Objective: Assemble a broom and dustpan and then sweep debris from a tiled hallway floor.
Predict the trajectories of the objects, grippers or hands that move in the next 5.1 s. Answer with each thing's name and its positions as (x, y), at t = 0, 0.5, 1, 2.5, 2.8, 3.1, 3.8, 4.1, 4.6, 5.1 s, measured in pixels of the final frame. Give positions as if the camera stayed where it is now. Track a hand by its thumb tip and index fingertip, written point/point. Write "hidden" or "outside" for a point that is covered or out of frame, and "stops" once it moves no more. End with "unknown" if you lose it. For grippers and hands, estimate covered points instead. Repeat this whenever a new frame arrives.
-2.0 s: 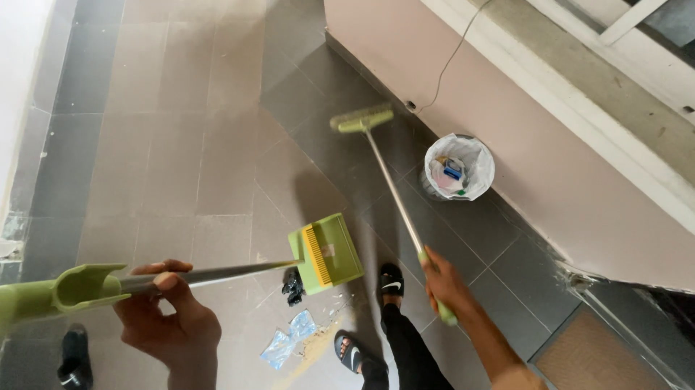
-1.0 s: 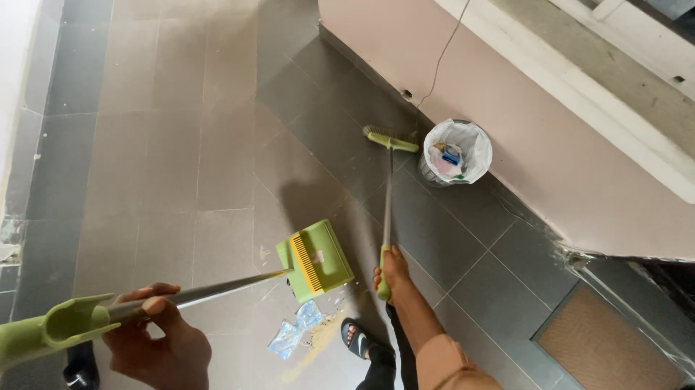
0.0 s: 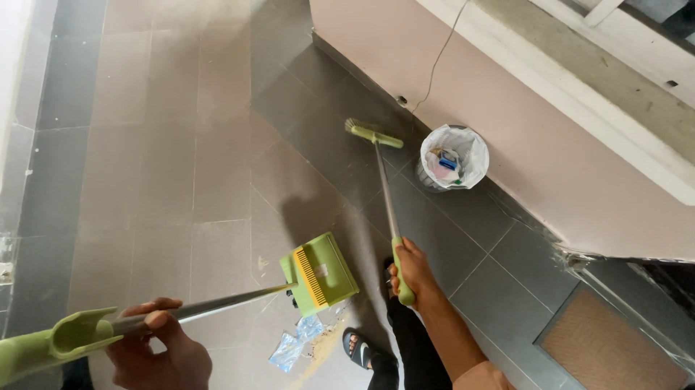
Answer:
green broom with metal handle: (389, 206) (397, 234) (395, 180) (387, 197) (413, 264) (416, 280) (391, 219) (422, 277) (426, 249) (417, 300)
green long-handled dustpan: (318, 275) (316, 270) (308, 263) (312, 237) (324, 288) (318, 337) (340, 358) (362, 368) outside outside
left hand: (153, 302)/(149, 314) (142, 304)/(143, 316) (151, 295)/(149, 307) (136, 301)/(147, 305) (145, 338)/(147, 334) (146, 374)/(145, 368) outside outside outside outside
right hand: (398, 244)/(399, 236) (413, 286)/(410, 283) (420, 228)/(421, 218) (414, 242)/(413, 232) (452, 327)/(451, 313) (475, 351)/(468, 331) (417, 255)/(413, 253) (469, 331)/(464, 314) (473, 294)/(468, 280) (447, 348)/(444, 336)

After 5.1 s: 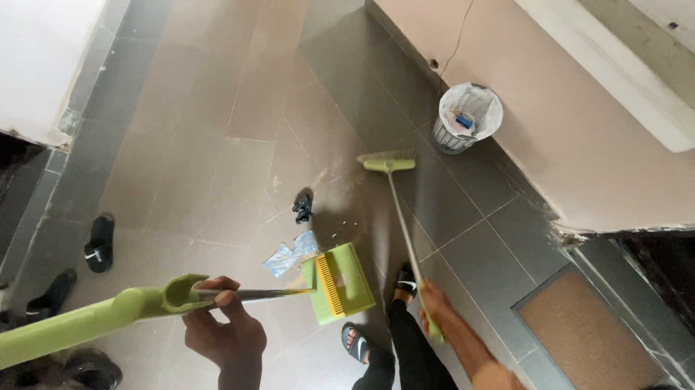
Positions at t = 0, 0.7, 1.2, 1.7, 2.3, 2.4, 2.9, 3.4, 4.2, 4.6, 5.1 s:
green broom with metal handle: (407, 238) (423, 198) (432, 273) (412, 239) (402, 251) (389, 224) (325, 144) (357, 192) (367, 214) (287, 187) (360, 238)
green long-handled dustpan: (337, 284) (342, 286) (350, 292) (347, 289) (326, 285) (323, 277) (300, 265) (308, 282) (314, 342) (282, 367) (279, 347)
crumpled black plastic bag: (303, 206) (303, 206) (303, 206) (303, 206) (303, 206) (303, 206) (303, 206) (303, 206) (303, 206) (303, 206) (284, 231)
left hand: (224, 287)/(215, 282) (225, 295)/(216, 290) (225, 289)/(217, 284) (222, 302)/(214, 295) (211, 300)/(205, 296) (207, 306)/(200, 302) (195, 341)/(193, 351) (188, 385)/(189, 388) outside outside outside
right hand: (424, 284)/(424, 278) (436, 245)/(436, 240) (461, 333)/(462, 320) (419, 296)/(421, 286) (434, 302)/(433, 291) (424, 269)/(423, 258) (350, 161)/(349, 165) (395, 219)/(393, 212) (413, 242)/(410, 231) (321, 200)/(319, 199) (408, 262)/(406, 254)

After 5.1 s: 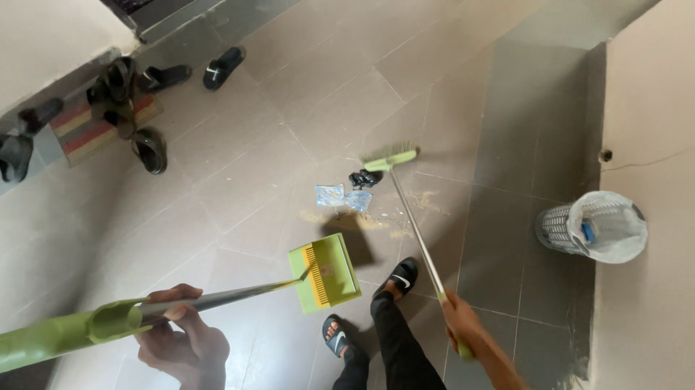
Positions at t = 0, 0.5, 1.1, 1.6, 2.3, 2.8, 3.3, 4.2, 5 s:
green broom with metal handle: (421, 242) (442, 210) (446, 217) (456, 260) (448, 237) (467, 248) (468, 180) (446, 210) (416, 254)
green long-handled dustpan: (324, 273) (336, 269) (350, 266) (347, 278) (353, 283) (367, 279) (367, 279) (359, 293) (308, 297)
crumpled black plastic bag: (365, 179) (373, 193) stops
left hand: (175, 299)/(171, 297) (197, 274)/(192, 279) (217, 266)/(213, 273) (216, 275)/(213, 274) (217, 280)/(212, 286) (225, 267)/(218, 274) (201, 272)/(210, 289) (216, 290)/(213, 286) (176, 295)/(173, 290)
right hand: (445, 299)/(445, 290) (465, 263)/(466, 253) (459, 271)/(456, 266) (483, 328)/(483, 315) (462, 291)/(460, 285) (486, 307)/(487, 296) (470, 219)/(468, 217) (455, 259)/(458, 250) (440, 341)/(445, 333)

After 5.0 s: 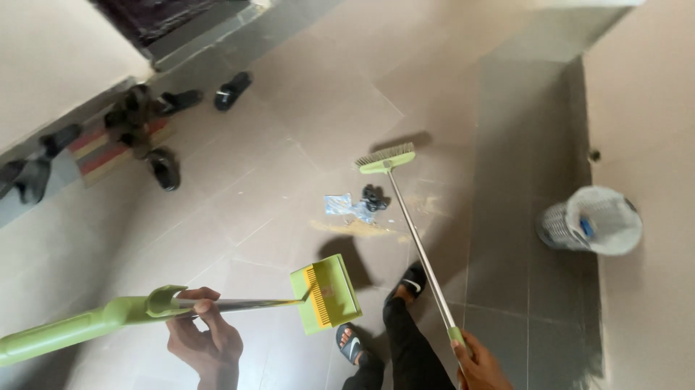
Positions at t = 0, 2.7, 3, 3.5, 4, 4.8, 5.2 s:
green broom with metal handle: (422, 256) (275, 211) (217, 196) (340, 239) (338, 239) (333, 238) (285, 215)
green long-handled dustpan: (325, 294) (139, 300) (127, 311) (140, 320) (161, 317) (124, 310) (124, 316)
left hand: (202, 295)/(197, 293) outside outside outside outside outside outside
right hand: (453, 340)/(457, 332) (334, 236)/(348, 242) (258, 202)/(279, 214) (397, 256)/(412, 257) unknown

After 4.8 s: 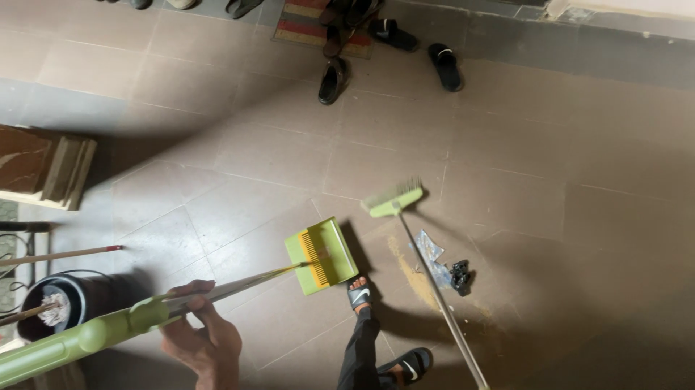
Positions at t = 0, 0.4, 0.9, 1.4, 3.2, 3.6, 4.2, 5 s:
green broom with metal handle: (437, 290) (426, 240) (399, 143) (414, 200) (487, 200) (462, 288) (452, 292) (406, 248)
green long-handled dustpan: (321, 256) (315, 257) (305, 264) (303, 263) hidden (343, 257) (358, 275) (322, 286)
left hand: (194, 292)/(191, 294) (196, 290)/(193, 290) (166, 310)/(174, 313) (188, 298)/(190, 300) unknown
right hand: (468, 344)/(466, 350) (454, 315)/(452, 321) (413, 180)/(413, 195) (441, 253)/(445, 256) (487, 254)/(489, 267) (471, 361)/(474, 368) (470, 377)/(468, 384) (445, 294)/(452, 290)

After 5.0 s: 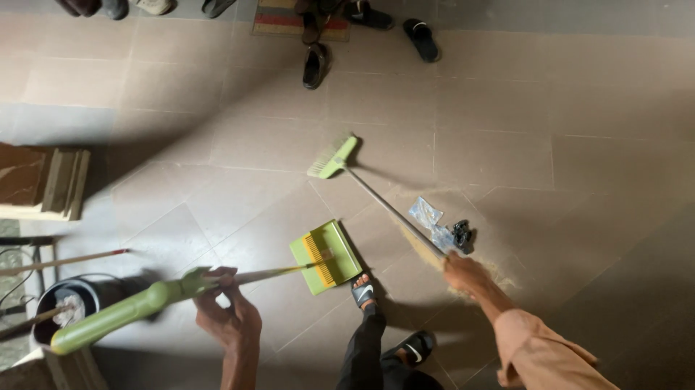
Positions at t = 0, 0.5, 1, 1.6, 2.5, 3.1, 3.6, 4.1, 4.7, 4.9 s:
green broom with metal handle: (405, 222) (461, 283) (464, 268) (435, 189) (493, 218) (472, 331) (462, 253) (431, 255) (464, 345) (516, 387)
green long-handled dustpan: (325, 257) (336, 271) (346, 275) (333, 254) (353, 265) (357, 280) (354, 287) (346, 277) (354, 280) (373, 292)
crumpled black plastic bag: (463, 235) (463, 235) (463, 235) (463, 235) (463, 235) (460, 248) (462, 255) stops
blue and clear plastic wrapper: (425, 212) (422, 214) (426, 223) (426, 223) (426, 223) (422, 242) (426, 248) stops
blue and clear plastic wrapper: (442, 237) (438, 236) (449, 258) (449, 258) (449, 258) (442, 264) (448, 266) stops
left hand: (226, 274)/(221, 272) (236, 273)/(233, 272) (245, 269)/(238, 265) (245, 257)/(239, 254) (267, 252)/(258, 246) (273, 249)/(267, 246) (270, 257)/(261, 253) (277, 248)/(269, 247) (281, 245)/(283, 261) (293, 243)/(292, 259)
right hand: (446, 261)/(453, 258) (518, 346)/(523, 353) (511, 337)/(509, 340) (470, 244)/(472, 236) (518, 272)/(511, 265) outside (485, 314)/(479, 303) (450, 320)/(449, 307) outside outside

